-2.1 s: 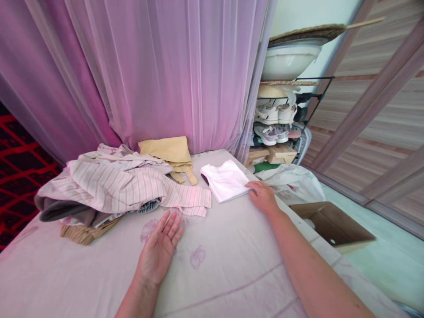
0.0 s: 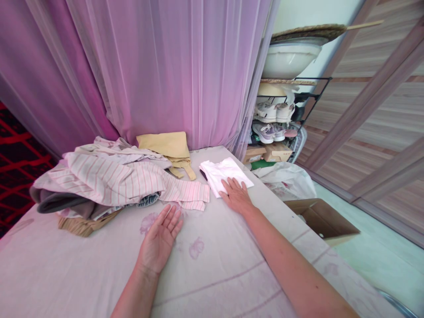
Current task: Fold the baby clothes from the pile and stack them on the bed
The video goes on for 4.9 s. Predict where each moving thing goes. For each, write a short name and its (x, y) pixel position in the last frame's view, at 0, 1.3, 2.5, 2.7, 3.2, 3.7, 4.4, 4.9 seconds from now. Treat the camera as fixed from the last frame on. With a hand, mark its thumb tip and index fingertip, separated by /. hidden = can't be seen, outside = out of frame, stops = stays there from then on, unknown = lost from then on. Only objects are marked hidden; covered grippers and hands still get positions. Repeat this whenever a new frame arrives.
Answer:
left hand: (163, 214)/(170, 206) (164, 215)/(168, 207) outside outside outside outside outside outside
right hand: (222, 190)/(222, 180) (224, 240)/(219, 226) (240, 277)/(235, 255) (240, 279)/(236, 256) (243, 282)/(238, 259) (243, 283)/(237, 263) stops

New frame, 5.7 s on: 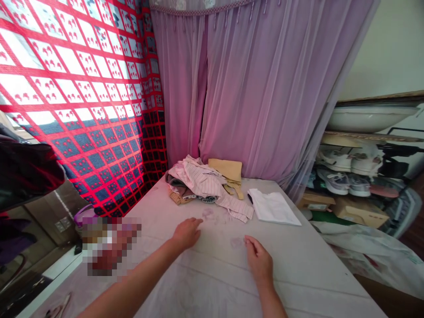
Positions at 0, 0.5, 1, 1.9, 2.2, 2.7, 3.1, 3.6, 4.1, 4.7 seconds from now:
pink striped garment: (205, 183) (207, 183) (213, 192) (192, 203) stops
white and lilac floral garment: hidden (201, 168) (201, 168) (201, 168) (201, 168) (200, 170) (210, 176) (210, 191) stops
cream printed baby shirt: hidden hidden hidden (202, 161) (202, 161) (202, 161) (202, 161) (206, 163) (208, 161) (216, 208)
left hand: (197, 230)/(202, 222) (189, 186)/(195, 179) (202, 201)/(197, 201) (192, 182)/(193, 177) (190, 178)/(192, 175) (195, 183)/(193, 184) (201, 191)/(198, 192) (211, 171)/(209, 170) (204, 151)/(202, 154) (209, 236)/(214, 240)

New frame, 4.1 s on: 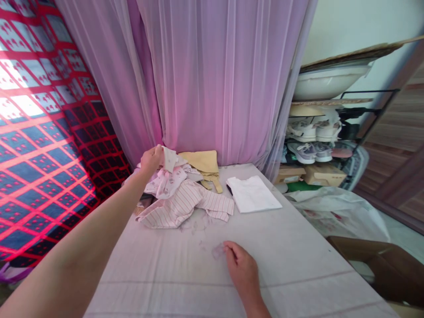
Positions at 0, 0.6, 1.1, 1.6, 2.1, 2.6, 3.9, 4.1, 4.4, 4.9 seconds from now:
cream printed baby shirt: (171, 160) (182, 227) (191, 257) (187, 254) (183, 260) (219, 258) (208, 278) (209, 281) (202, 276) (195, 280)
left hand: (163, 149)/(163, 152) (179, 267)/(189, 266) (154, 273)/(163, 296) (140, 263)/(154, 275) (146, 258)/(151, 262) (170, 240)/(160, 225) (221, 248)/(236, 232) (223, 252)/(232, 254) (196, 227)/(199, 225) (149, 216)/(155, 206)
right hand: (229, 247)/(222, 245) (232, 248)/(227, 242) (228, 250)/(224, 245) (197, 216)/(195, 202) (230, 234)/(227, 242) (260, 262)/(260, 258) (209, 302)/(196, 301) (201, 313)/(187, 314) (231, 304)/(221, 275) (262, 224)/(263, 219)

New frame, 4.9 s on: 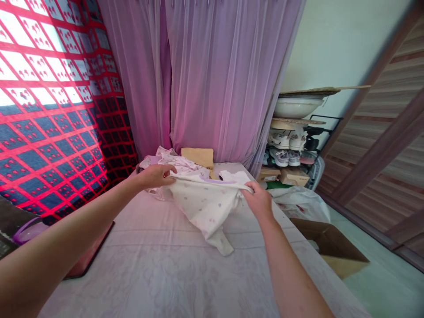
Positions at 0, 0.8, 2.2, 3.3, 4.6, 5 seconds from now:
cream printed baby shirt: (205, 203) (199, 198) (202, 219) (202, 226) (201, 218) (201, 218)
left hand: (172, 180)/(174, 176) (151, 159)/(151, 159) (195, 200)/(196, 196) unknown
right hand: (242, 189)/(243, 188) (237, 177)/(237, 178) (240, 217)/(240, 214) (249, 232)/(246, 234) (231, 201)/(233, 195) (248, 216)/(246, 215)

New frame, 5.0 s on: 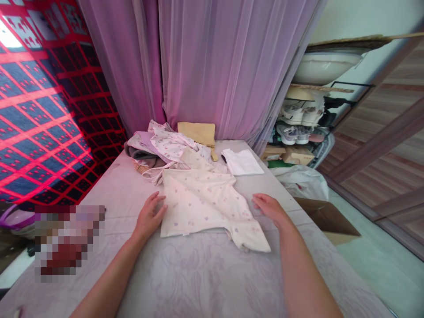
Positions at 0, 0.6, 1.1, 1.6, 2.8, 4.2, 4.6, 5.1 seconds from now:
cream printed baby shirt: (202, 201) (203, 203) (201, 203) (200, 198) (199, 189) (200, 198) stops
left hand: (165, 206)/(165, 199) (165, 232)/(167, 234) (171, 237)/(168, 233) (168, 225)/(166, 223) (165, 197)/(160, 187) (162, 222)/(163, 215) (160, 221)/(163, 216) (161, 212)/(161, 203)
right hand: (253, 199)/(250, 197) (252, 235)/(246, 231) (250, 208)/(245, 208) (245, 200)/(243, 195) (239, 179)/(238, 176) (246, 212)/(245, 206) stops

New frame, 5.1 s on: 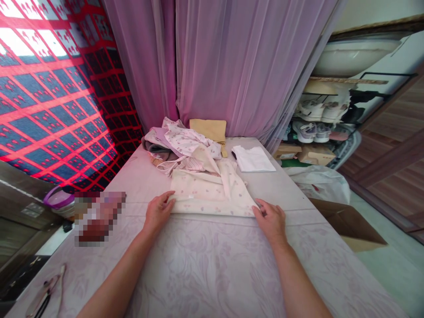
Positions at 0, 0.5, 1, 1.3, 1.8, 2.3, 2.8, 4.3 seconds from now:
left hand: (174, 200)/(174, 192) (173, 202)/(176, 195) (199, 219)/(198, 203) (196, 219)/(194, 203) (170, 213)/(174, 210) (174, 202)/(173, 200) (172, 202)/(170, 194) (195, 220)/(197, 204)
right hand: (254, 206)/(254, 201) (254, 206)/(253, 200) (224, 224)/(221, 208) (241, 222)/(238, 207) (246, 220)/(243, 207) (249, 217)/(247, 208) (250, 218)/(247, 208) (227, 226)/(222, 214)

